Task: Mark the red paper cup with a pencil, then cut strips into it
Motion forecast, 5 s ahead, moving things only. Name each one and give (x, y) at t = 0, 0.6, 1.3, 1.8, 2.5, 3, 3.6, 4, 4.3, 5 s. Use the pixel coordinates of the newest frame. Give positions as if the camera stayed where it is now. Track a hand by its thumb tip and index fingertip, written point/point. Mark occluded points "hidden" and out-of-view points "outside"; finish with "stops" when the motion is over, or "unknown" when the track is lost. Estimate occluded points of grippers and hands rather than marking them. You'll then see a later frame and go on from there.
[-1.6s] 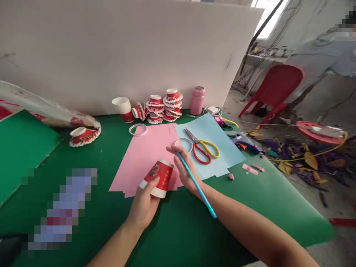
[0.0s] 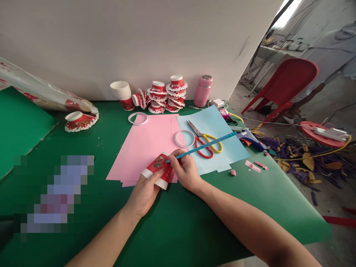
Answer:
blue pencil: (200, 148) (200, 147) (199, 147) (199, 145) (198, 146) (198, 144) (197, 145) (197, 144) (197, 146) (221, 155)
left hand: (165, 164)/(163, 153) (164, 164)/(164, 155) (164, 164)/(164, 155) (164, 164)/(164, 155) (164, 164)/(164, 155) (164, 164)/(164, 155) (164, 164)/(164, 155) (164, 164)/(163, 154) (164, 164)/(161, 152) (157, 164)/(156, 157)
right hand: (170, 155)/(169, 162) (169, 156)/(169, 162) (169, 156)/(169, 162) (170, 157)/(172, 163) (168, 156)/(169, 163) (170, 156)/(171, 163) (169, 156)/(170, 162) (168, 156)/(169, 163) (166, 155)/(167, 161) (187, 144)/(182, 146)

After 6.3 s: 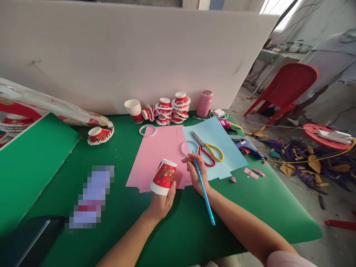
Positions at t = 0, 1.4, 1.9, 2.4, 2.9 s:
red paper cup: (164, 177) (169, 168) (177, 171) (169, 168) (169, 171)
blue pencil: (204, 191) (205, 186) (209, 183) (207, 183) (197, 184)
left hand: (174, 185)/(171, 178) (172, 184)/(178, 175) (180, 190)/(182, 177) (172, 180)/(174, 179) (167, 177)/(171, 173)
right hand: (188, 163)/(188, 157) (185, 164)/(186, 154) (187, 166)/(185, 155) (185, 164)/(186, 154) (174, 165)/(175, 155)

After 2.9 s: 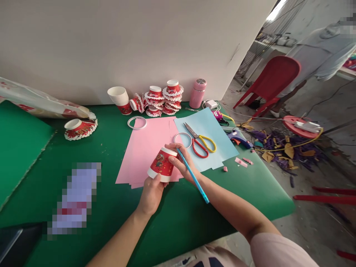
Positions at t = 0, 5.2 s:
blue pencil: (192, 175) (164, 178)
left hand: (161, 170)/(165, 166) (167, 170)/(161, 181)

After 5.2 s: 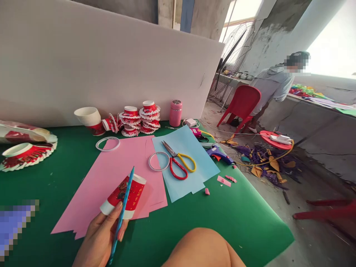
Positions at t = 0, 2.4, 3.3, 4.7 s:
red paper cup: (125, 197) (112, 191) (115, 195) (116, 196)
blue pencil: (122, 214) (110, 209) (127, 207) (168, 189)
left hand: (127, 202)/(119, 220) (113, 195)/(118, 200) (119, 198)/(123, 206) (110, 198)/(111, 189)

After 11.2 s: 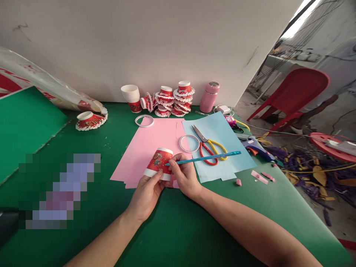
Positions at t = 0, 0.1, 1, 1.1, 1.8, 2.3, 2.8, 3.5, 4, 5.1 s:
blue pencil: (203, 159) (203, 159) (202, 158) (202, 158) (201, 157) (202, 156) (201, 156) (201, 154) (201, 153) (197, 185)
right hand: (169, 160)/(171, 164) (170, 159)/(171, 164) (168, 160)/(171, 165) (168, 160)/(171, 165) (167, 162)/(169, 165) (168, 162)/(170, 166) (167, 163)/(170, 166) (168, 163)/(171, 167) (168, 163)/(171, 167) (171, 155)/(170, 152)

